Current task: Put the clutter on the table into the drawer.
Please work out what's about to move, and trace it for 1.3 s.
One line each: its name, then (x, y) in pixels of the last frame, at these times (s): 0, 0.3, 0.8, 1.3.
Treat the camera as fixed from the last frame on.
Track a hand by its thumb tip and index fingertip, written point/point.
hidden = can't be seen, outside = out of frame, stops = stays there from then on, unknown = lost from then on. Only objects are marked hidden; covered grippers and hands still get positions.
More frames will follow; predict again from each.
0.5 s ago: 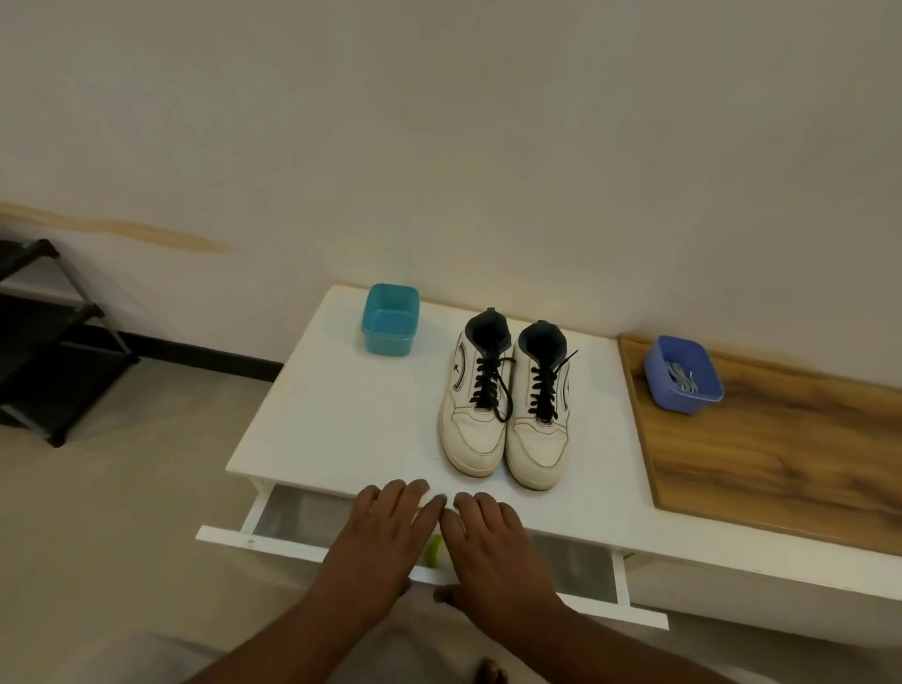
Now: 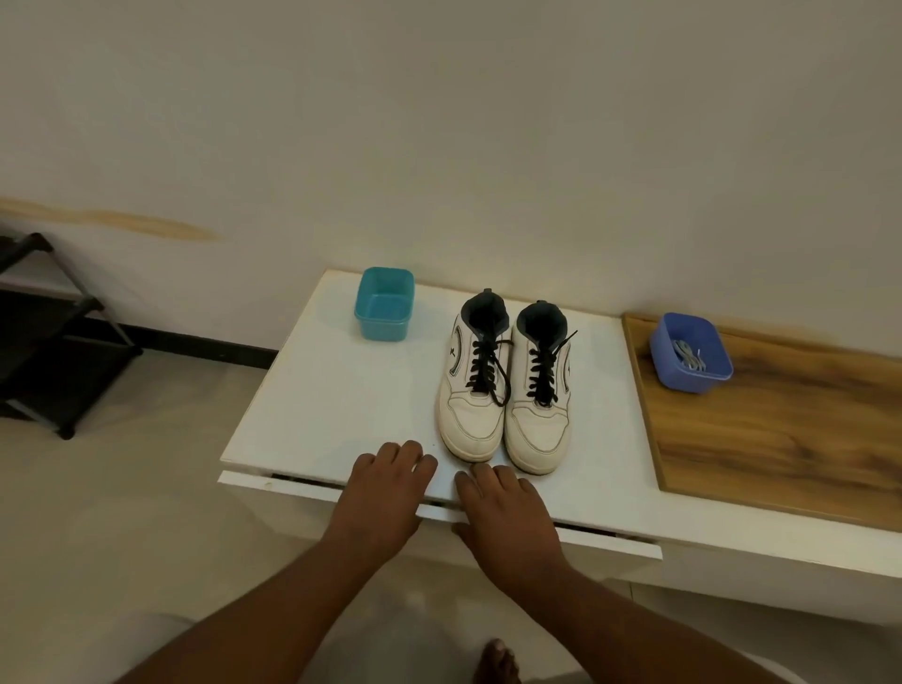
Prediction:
white drawer: (440, 516) (440, 517) (473, 526) (473, 526)
left hand: (410, 524)/(422, 475) (410, 515)/(420, 478) (457, 491)/(434, 466) (501, 442)/(463, 383)
right hand: (458, 536)/(465, 488) (464, 520)/(466, 488) (459, 473)/(471, 476) (527, 427)/(561, 400)

